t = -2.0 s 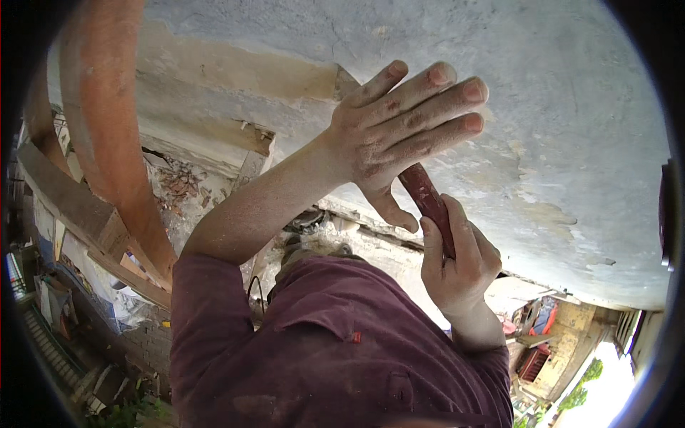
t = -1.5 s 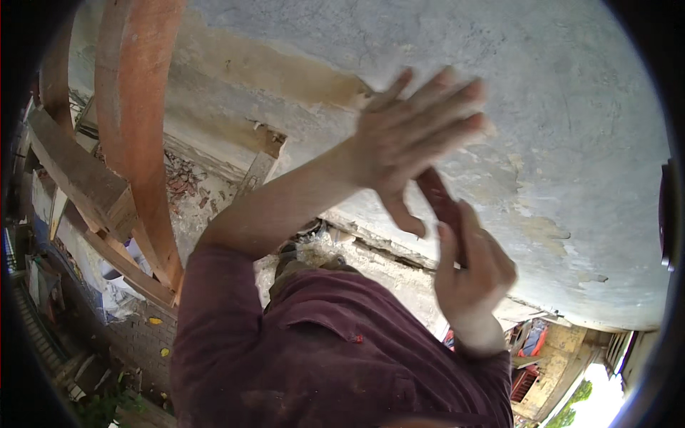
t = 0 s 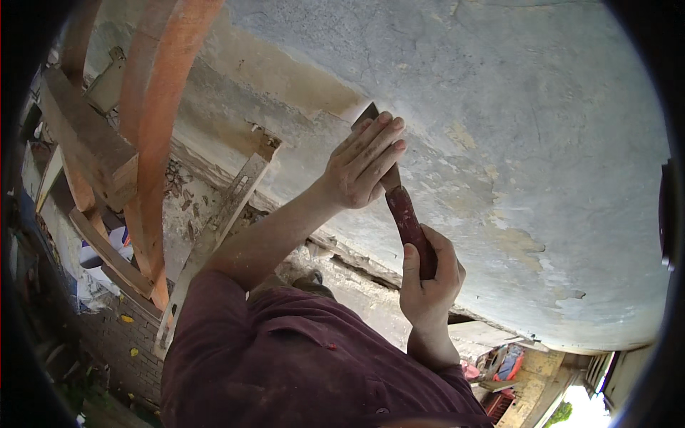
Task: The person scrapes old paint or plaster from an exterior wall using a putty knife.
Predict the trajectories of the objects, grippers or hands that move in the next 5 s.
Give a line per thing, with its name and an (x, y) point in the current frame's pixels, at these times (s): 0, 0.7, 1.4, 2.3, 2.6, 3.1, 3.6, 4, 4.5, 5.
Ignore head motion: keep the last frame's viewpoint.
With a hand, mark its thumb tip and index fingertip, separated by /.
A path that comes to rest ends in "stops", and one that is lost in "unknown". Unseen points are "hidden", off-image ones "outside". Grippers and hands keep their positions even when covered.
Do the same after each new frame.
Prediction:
putty knife with red-brown handle: (394, 187) (385, 183) (390, 181) (373, 165) (372, 160) (406, 187) (398, 179) (399, 179) (362, 147) (360, 157)
left hand: (395, 167)/(404, 137) (392, 170)/(406, 149) (396, 175)/(407, 132) (381, 153)/(386, 105) (381, 151)/(383, 100) (419, 179)/(427, 132) (403, 173)/(411, 130) (408, 169)/(404, 107) (368, 137)/(353, 75) (331, 161)/(303, 118)
right hand: (411, 245)/(426, 227) (394, 235)/(408, 206) (401, 233)/(415, 204) (386, 212)/(394, 189) (390, 210)/(398, 187) (410, 230)/(424, 209) (411, 229)/(426, 205) (412, 232)/(427, 206) (378, 198)/(387, 170) (381, 200)/(391, 183)

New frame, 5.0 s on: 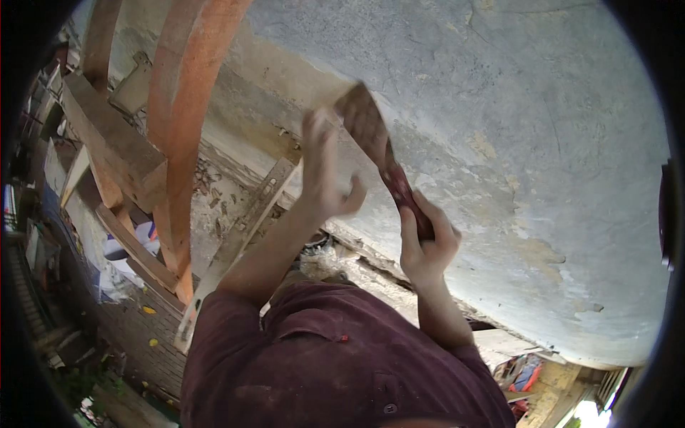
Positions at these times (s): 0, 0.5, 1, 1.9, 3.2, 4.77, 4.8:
putty knife with red-brown handle: (387, 164) (358, 195) (400, 205) (386, 183) (381, 174) (392, 162) (394, 166)
left hand: (359, 167)/(331, 125) (354, 202)/(367, 217) (390, 239)/(401, 245) (427, 210)/(449, 168) (422, 207)/(448, 168) (438, 203)/(479, 157) (438, 201)/(478, 155)
right hand: (408, 207)/(418, 191) (397, 242)/(407, 226) (400, 185)/(391, 187) (376, 198)/(374, 213) (375, 191)/(377, 188) (392, 197)/(391, 188) (391, 195)/(391, 187)

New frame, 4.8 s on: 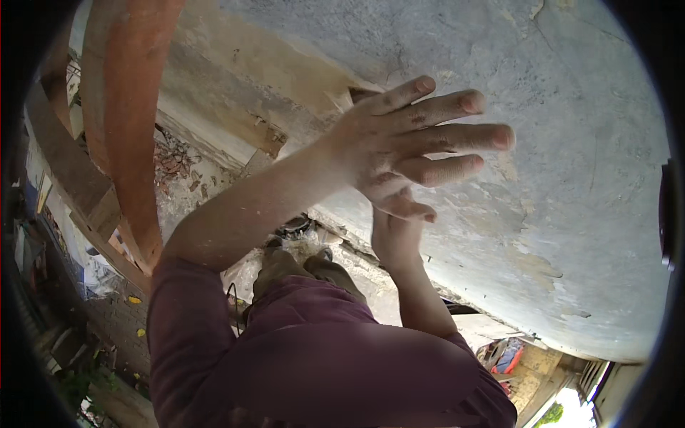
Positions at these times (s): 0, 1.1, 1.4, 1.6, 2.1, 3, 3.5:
putty knife with red-brown handle: (383, 169) (390, 173) (387, 158) (414, 193) (408, 178) (374, 148) (378, 149)
left hand: (435, 217)/(488, 171) (430, 215)/(485, 153) (438, 205)/(499, 135) (452, 243)/(502, 205) (446, 235)/(507, 191) (427, 188)/(471, 144) (418, 200)/(475, 120)
right hand: (378, 197)/(378, 187) (381, 194)/(384, 192) (386, 180)/(386, 180) (405, 213)/(405, 211) (404, 212)/(404, 206) (374, 180)/(382, 182) (381, 177)/(384, 168)

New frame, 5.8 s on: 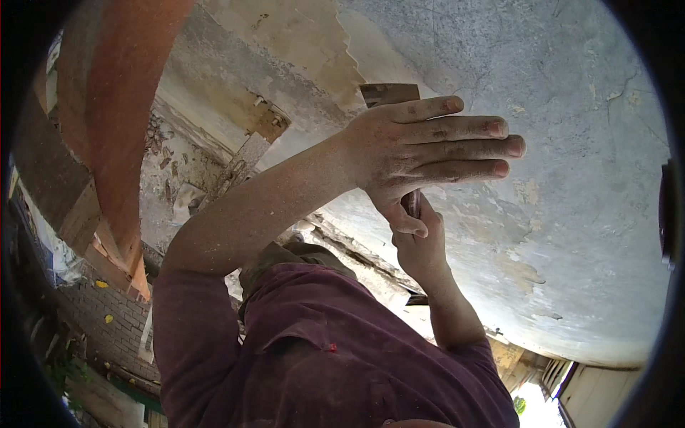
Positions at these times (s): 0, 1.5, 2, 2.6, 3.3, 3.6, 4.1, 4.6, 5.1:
putty knife with red-brown handle: (408, 184) (404, 181) (414, 177) (413, 163) (445, 182) (443, 183) (402, 133) (415, 119) (401, 119)
left hand: (429, 229)/(488, 165) (412, 224)/(472, 168) (430, 249)/(503, 145) (442, 236)/(505, 109) (462, 252)/(544, 125) (465, 252)/(549, 137) (440, 199)/(498, 39) (437, 207)/(504, 9) (444, 193)/outside
right hand: (399, 222)/(403, 210) (400, 221)/(411, 209) (412, 220)/(422, 209) (415, 211)/(422, 203) (427, 216)/(440, 209) (426, 221)/(441, 213) (401, 186)/(414, 178) (423, 183)/(437, 170) (412, 181)/(426, 160)

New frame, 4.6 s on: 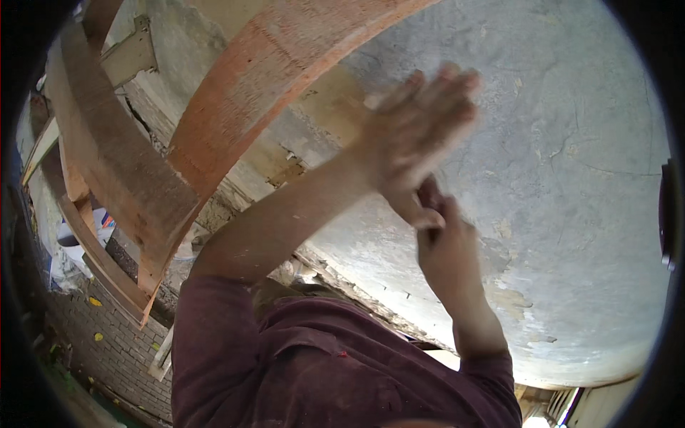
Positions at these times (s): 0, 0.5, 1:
left hand: (437, 237)/(477, 116) (441, 227)/(461, 97) (446, 227)/(482, 113)

